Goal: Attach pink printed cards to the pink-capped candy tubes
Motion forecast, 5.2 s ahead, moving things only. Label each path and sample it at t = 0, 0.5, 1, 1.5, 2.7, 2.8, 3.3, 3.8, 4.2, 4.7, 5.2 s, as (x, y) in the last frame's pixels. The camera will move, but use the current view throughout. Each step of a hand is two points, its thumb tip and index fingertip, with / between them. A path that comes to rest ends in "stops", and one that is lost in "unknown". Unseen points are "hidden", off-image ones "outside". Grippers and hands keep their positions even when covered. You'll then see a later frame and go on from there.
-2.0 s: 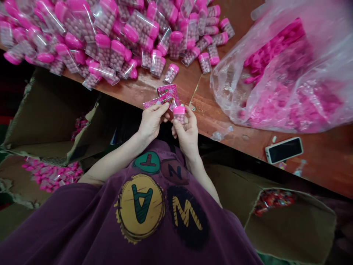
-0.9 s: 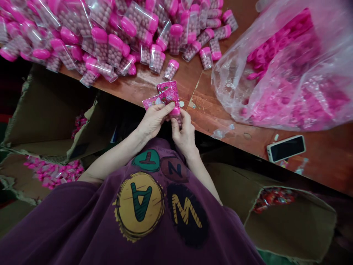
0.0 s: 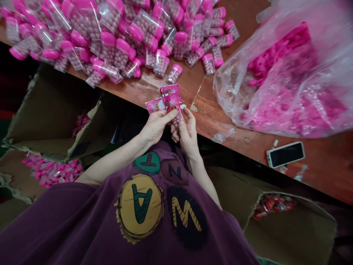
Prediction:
pink-capped candy tube: (175, 74) (175, 74) (175, 74) (175, 74) (175, 74) (177, 73) (197, 65) (190, 87) (182, 104) (178, 105) (177, 103)
pink printed card: (156, 105) (155, 107) (154, 105) (159, 108) (165, 67) (164, 67) (158, 69) (169, 85) (168, 88) stops
left hand: (182, 109)/(178, 120) (160, 110)/(157, 123) (152, 105)/(151, 115) (158, 111)/(156, 111) (174, 69)/(166, 81) (171, 68)/(163, 80) (165, 69)/(157, 81) (172, 82)/(164, 95) (169, 81)/(165, 94) (177, 81)/(171, 99) (181, 88)/(175, 98)
right hand: (179, 119)/(181, 109) (165, 119)/(162, 109) (155, 116)/(152, 109) (165, 108)/(162, 108) (173, 67)/(179, 85) (173, 64)/(179, 81) (184, 64)/(187, 59) (179, 82)/(185, 84) (183, 95)/(182, 100) (180, 95)/(176, 98) (175, 104)/(180, 93)

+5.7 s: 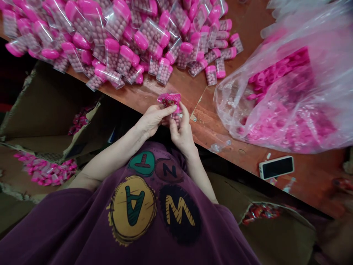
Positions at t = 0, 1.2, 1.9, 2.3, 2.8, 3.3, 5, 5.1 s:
pink-capped candy tube: (175, 114) (175, 117) (171, 118) (173, 119) (170, 120) (171, 119) (203, 110) (208, 111)
pink printed card: (168, 102) (170, 102) (167, 104) (168, 107) (167, 107) (167, 106) (203, 108) (208, 109)
left hand: (182, 103)/(175, 110) (183, 106)/(175, 119) (178, 106)/(170, 121) (178, 109)/(172, 122) (175, 108)/(170, 120) (176, 109)/(170, 123) (189, 118)/(188, 115) (177, 107)/(176, 110)
right hand: (170, 117)/(176, 101) (171, 122)/(179, 105) (169, 123)/(174, 109) (167, 123)/(174, 108) (164, 125)/(174, 111) (168, 122)/(173, 109) (203, 116)/(207, 107) (206, 116)/(211, 108)

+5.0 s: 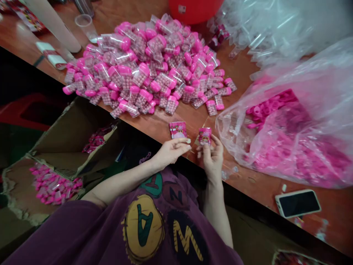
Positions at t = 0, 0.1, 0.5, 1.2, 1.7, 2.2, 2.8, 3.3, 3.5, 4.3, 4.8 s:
pink-capped candy tube: (170, 105) (170, 105) (171, 105) (200, 133) (195, 134) (191, 130) (194, 137) (195, 138) (197, 137) (188, 143) (189, 143)
pink printed card: (178, 130) (178, 130) (177, 129) (176, 128) (177, 130) (177, 128) (176, 132) (179, 139) (180, 136) stops
left hand: (192, 145)/(191, 142) (181, 135)/(181, 137) (179, 135)/(181, 133) (179, 137)/(182, 134) (180, 134)/(177, 135) (177, 131)/(169, 137) (181, 132)/(175, 139) (182, 134)/(178, 142) (178, 132)/(175, 138) (182, 127)/(176, 140) (180, 130)/(175, 138)
right hand: (204, 144)/(208, 135) (208, 143)/(212, 135) (172, 101)/(178, 101) (191, 129)/(194, 128) (182, 133)/(189, 127) (183, 129)/(186, 124) (179, 135)/(184, 129) (182, 134)/(187, 131) (193, 131)/(193, 135) (187, 139)/(186, 140) (187, 141)/(192, 136)

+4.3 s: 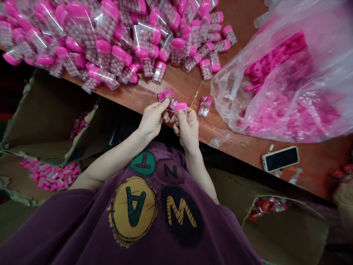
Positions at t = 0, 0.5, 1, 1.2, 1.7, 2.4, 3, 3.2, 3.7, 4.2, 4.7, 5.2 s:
pink-capped candy tube: (181, 112) (183, 112) (184, 115) (182, 116) (179, 118) (176, 120) (174, 118) (171, 116) (174, 114) (196, 109) (218, 104) (218, 104)
pink-capped candy tube: (159, 71) (159, 71) (159, 71) (159, 71) (159, 71) (159, 71) (159, 71) (159, 71) (159, 71) (159, 71) (161, 69) (194, 84)
pink printed card: (171, 103) (171, 104) (172, 105) (172, 106) (173, 107) (170, 107) (167, 103) (168, 104) (173, 109) (196, 108) (218, 104) (218, 104)
left hand: (173, 92)/(167, 110) (171, 98)/(166, 108) (171, 96)/(166, 111) (170, 97)/(167, 111) (173, 99)/(169, 114) (178, 104)/(172, 115) (176, 107)/(170, 119) (173, 106)/(169, 118) (179, 113)/(174, 123) (187, 114)/(185, 128) (172, 109)/(172, 100) (171, 103)/(172, 102)
right hand: (179, 107)/(179, 109) (180, 109)/(185, 104) (180, 112)/(185, 106) (179, 113)/(183, 107) (177, 115)/(181, 108) (170, 122)/(179, 108) (173, 119)/(176, 108) (170, 120)/(176, 107) (177, 117)/(176, 105) (199, 112)/(198, 103) (159, 68)/(166, 67) (185, 77)/(190, 76)

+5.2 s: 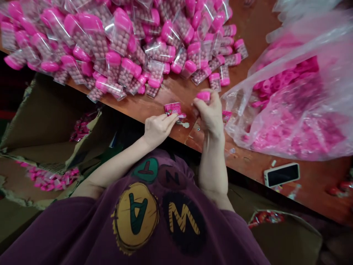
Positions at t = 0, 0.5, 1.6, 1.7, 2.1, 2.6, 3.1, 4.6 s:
pink-capped candy tube: (202, 100) (202, 119) (193, 122) (193, 121) (195, 129) (184, 130) (183, 130) (183, 137)
pink printed card: (173, 110) (180, 112) (174, 119) (175, 120) (170, 111) (173, 113) (173, 114) (174, 118)
left hand: (177, 117)/(178, 114) (182, 118)/(180, 115) (179, 113)/(172, 122) (177, 114)/(172, 122) (172, 105)/(164, 116) (177, 108)/(169, 123) (183, 113)/(174, 125) (184, 120)/(179, 128)
right hand: (193, 92)/(198, 90) (186, 115)/(194, 106) (177, 115)/(184, 109) (177, 116)/(184, 108) (197, 117)/(192, 119) (185, 121)/(186, 119) (183, 123)/(182, 116) (182, 131)/(180, 120)

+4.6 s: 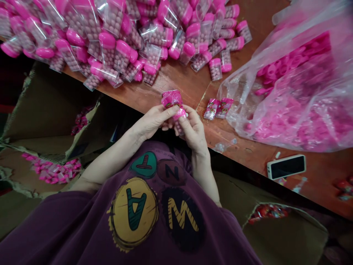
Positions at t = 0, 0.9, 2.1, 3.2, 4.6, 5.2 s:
pink-capped candy tube: (180, 121) (191, 115) (176, 125) stops
pink printed card: (171, 102) (171, 110) (171, 109) (170, 110) (174, 113) (172, 111)
left hand: (181, 104)/(177, 115) (176, 104)/(171, 113) (183, 109)/(173, 122) (182, 112)/(173, 125) (183, 112)/(179, 124) (182, 114)/(176, 123)
right hand: (179, 115)/(178, 107) (188, 114)/(196, 105) (174, 123)/(179, 108) (175, 124)/(179, 116) (172, 125)/(181, 115) (170, 127)/(179, 118)

